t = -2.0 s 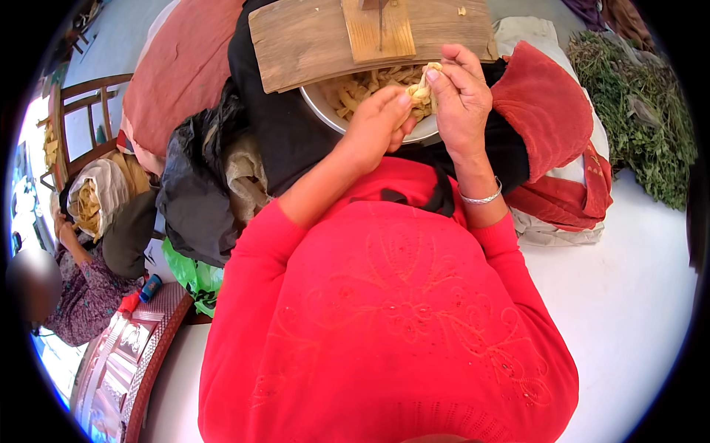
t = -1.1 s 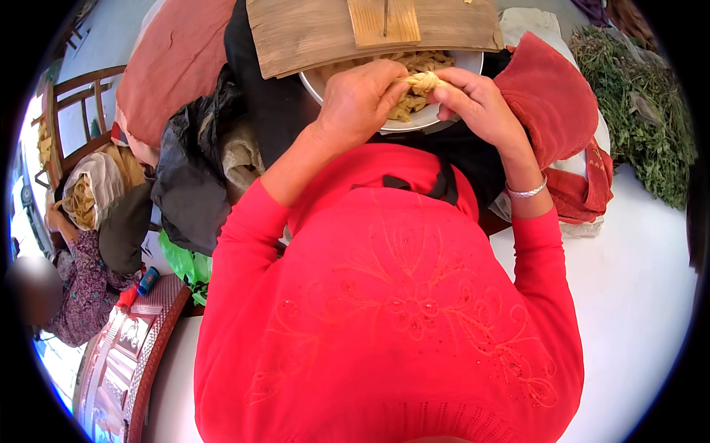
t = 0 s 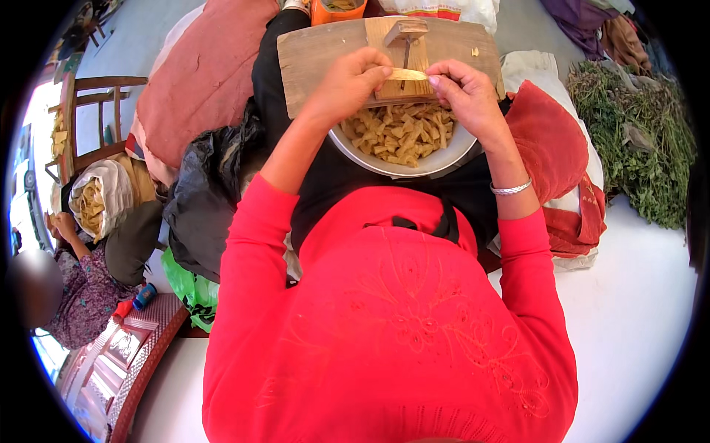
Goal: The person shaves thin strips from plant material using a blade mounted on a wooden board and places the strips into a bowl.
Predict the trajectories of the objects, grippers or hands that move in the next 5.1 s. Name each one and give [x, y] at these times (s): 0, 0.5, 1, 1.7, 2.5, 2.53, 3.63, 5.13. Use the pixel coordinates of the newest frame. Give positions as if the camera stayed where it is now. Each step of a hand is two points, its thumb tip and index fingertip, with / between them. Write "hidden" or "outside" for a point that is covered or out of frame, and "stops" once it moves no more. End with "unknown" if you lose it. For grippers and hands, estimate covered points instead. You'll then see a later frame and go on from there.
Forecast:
short pale yellow strip: [406, 74] [402, 104] [456, 195] [394, 146] [412, 125] [409, 125] [403, 82] [404, 143]
left hand: [388, 69]/[391, 74] [406, 102]/[414, 112] [432, 148]/[437, 157] [382, 151]/[386, 134] [388, 143]/[385, 138] [388, 141]/[385, 135] [384, 83]/[386, 97] [393, 142]/[394, 134]
right hand: [432, 79]/[428, 77] [406, 105]/[415, 102] [434, 200]/[412, 188] [386, 143]/[372, 154] [450, 108]/[447, 88] [452, 106]/[451, 85] [435, 84]/[431, 81] [408, 153]/[409, 146]

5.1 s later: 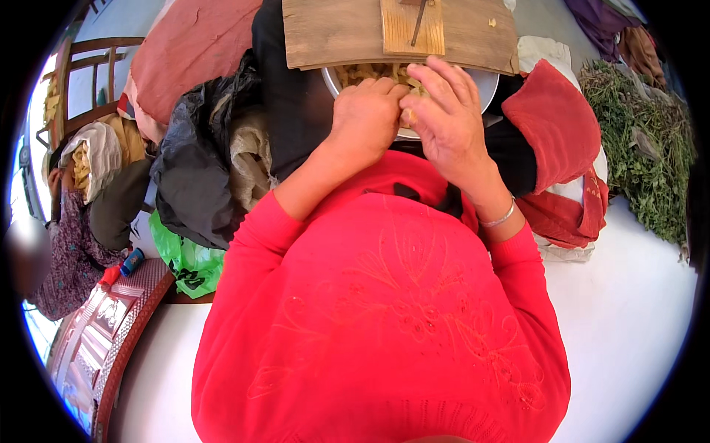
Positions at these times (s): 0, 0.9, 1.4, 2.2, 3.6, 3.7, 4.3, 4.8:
short pale yellow strip: [410, 102] [411, 99] [421, 91] [413, 89] [411, 33] [385, 23] hidden hidden
left hand: [398, 101]/[400, 93] [411, 106]/[419, 92] [408, 91]/[407, 78] [379, 87]/[382, 89] [389, 22]/[391, 15] [378, 28]/[381, 19] [322, 124]/[319, 116] [246, 162]/[246, 162]
right hand: [414, 112]/[416, 103] [417, 107]/[412, 103] [431, 98]/[417, 90] [446, 101]/[443, 98] [437, 35]/[435, 38] [450, 40]/[449, 42] unknown

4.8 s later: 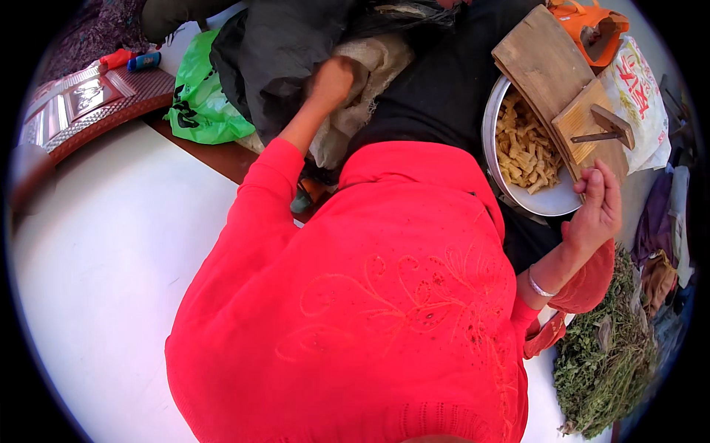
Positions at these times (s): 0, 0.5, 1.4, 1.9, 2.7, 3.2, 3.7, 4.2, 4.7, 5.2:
long pale yellow strip: hidden hidden hidden [360, 102] [548, 241] [565, 276] [580, 226] [522, 171] [478, 147] [519, 111]
left hand: [348, 65]/[344, 63] [348, 87]/[342, 85] [341, 92]/[338, 90] [459, 103]/[461, 106] [548, 255]/[557, 235] [540, 272]/[535, 263] [507, 55]/[500, 79] [623, 65]/[616, 119] [378, 79]/[361, 85] [538, 196]/[533, 198]
right hand: [596, 172]/[598, 159] [582, 180]/[584, 168] [559, 166]/[558, 157] [525, 167]/[532, 151] [555, 261]/[558, 248] [618, 321]/[627, 318] [581, 294]/[600, 283] [476, 203]/[471, 181] [514, 250]/[520, 252] [566, 198]/[571, 197]

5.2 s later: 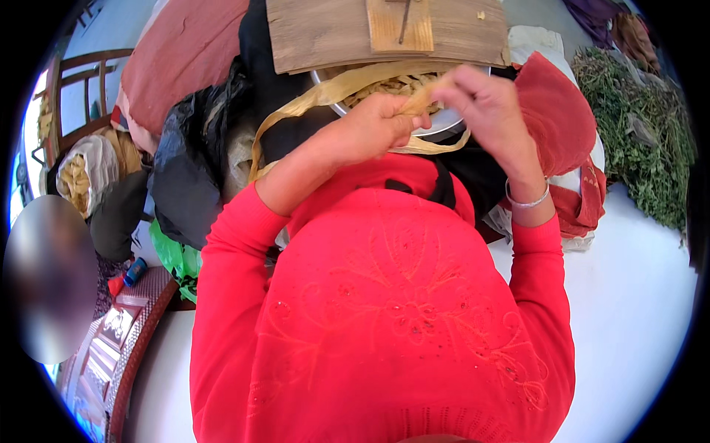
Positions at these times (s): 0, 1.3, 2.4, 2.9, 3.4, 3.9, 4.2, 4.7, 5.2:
long pale yellow strip: [327, 91] [323, 91] [316, 95] [314, 95] [317, 95] [381, 141] [384, 142] [380, 141] [372, 140]
left hand: [420, 124]/[424, 127] [447, 78]/[458, 63] [420, 88]/[423, 90] [426, 87]/[429, 65] [378, 98]/[380, 105] [388, 83]/[390, 76] [415, 80]/[415, 71] [386, 29]/[389, 31] [367, 19]/[362, 19]
right hand: [445, 95]/[450, 88] [442, 48]/[435, 31] [429, 64]/[428, 63] [422, 77]/[409, 71] [465, 63]/[461, 59] [437, 94]/[443, 90] [429, 69]/[419, 66] [442, 34]/[435, 30] [431, 39]/[431, 29]

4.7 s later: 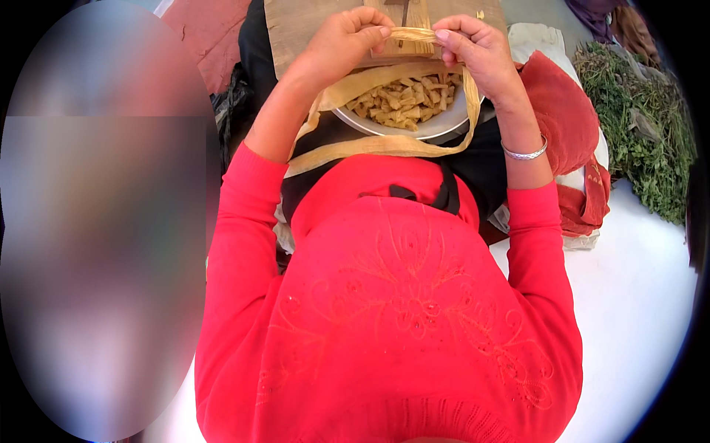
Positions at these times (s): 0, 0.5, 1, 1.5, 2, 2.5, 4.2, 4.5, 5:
long pale yellow strip: [383, 145] [374, 144] [332, 100] [329, 122] [403, 145] [408, 146] [376, 145] [378, 144] [413, 149]
left hand: [383, 32]/[387, 33] [364, 22]/[359, 22] [436, 99]/[434, 106] [469, 84]/[475, 74] [406, 90]/[411, 79] [413, 111]/[424, 79] [389, 25]/[390, 25] [367, 19]/[362, 18] [433, 100]/[440, 102]
right hand: [440, 34]/[432, 31] [429, 39]/[429, 29] [462, 57]/[467, 67] [477, 57]/[471, 38] [421, 76]/[420, 77] [412, 99]/[401, 101] [435, 25]/[434, 26] [429, 38]/[427, 32] [425, 57]/[438, 66]

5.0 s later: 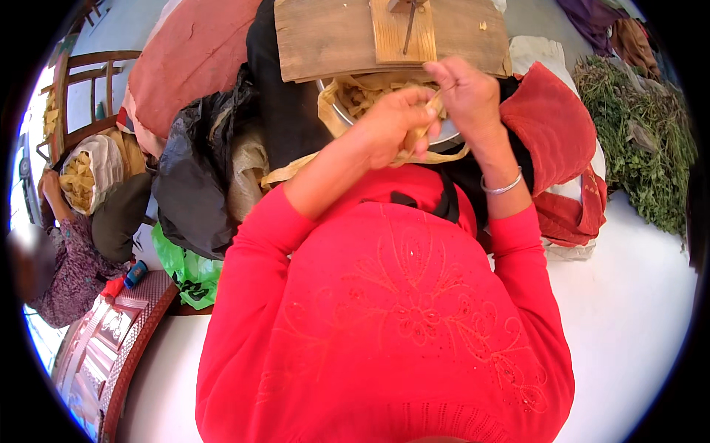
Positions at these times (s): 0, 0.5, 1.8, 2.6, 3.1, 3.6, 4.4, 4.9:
long pale yellow strip: [413, 155] [417, 153] [402, 153] [380, 153] [382, 150] [381, 151] [383, 153] [415, 170]
left hand: [434, 108]/[441, 109] [434, 102]/[443, 93] [402, 109]/[407, 125] [392, 96]/[385, 105] [404, 75]/[400, 90] [389, 32]/[387, 37] [395, 61]/[393, 68] [427, 109]/[410, 120]
right hand: [428, 65]/[440, 74] [433, 69]/[418, 62] [425, 87]/[424, 78] [437, 103]/[453, 108] [437, 71]/[428, 70] [433, 41]/[430, 38] [417, 63]/[421, 56] [406, 196]/[400, 199]

